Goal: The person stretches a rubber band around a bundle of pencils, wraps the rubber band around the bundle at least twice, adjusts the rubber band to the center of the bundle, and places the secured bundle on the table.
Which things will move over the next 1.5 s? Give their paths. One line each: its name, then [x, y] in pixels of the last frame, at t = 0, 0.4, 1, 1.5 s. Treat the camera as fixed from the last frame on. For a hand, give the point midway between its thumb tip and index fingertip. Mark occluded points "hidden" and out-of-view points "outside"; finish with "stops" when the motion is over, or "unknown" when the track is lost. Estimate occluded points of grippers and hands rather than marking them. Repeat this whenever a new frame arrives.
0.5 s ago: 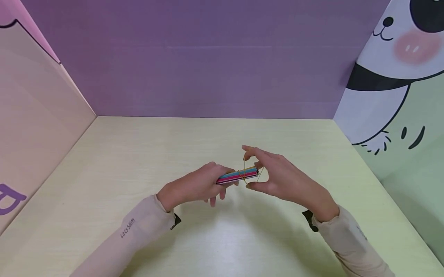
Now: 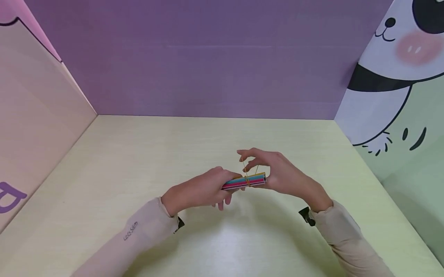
bundle of colored pencils: [230, 185] [222, 172] [221, 168] [216, 160]
yellow rubber band: [248, 174] [240, 167] [240, 168] [236, 164]
left hand: [229, 191] [222, 178] [220, 171] [216, 162]
right hand: [235, 170] [235, 170] [236, 176] [235, 181]

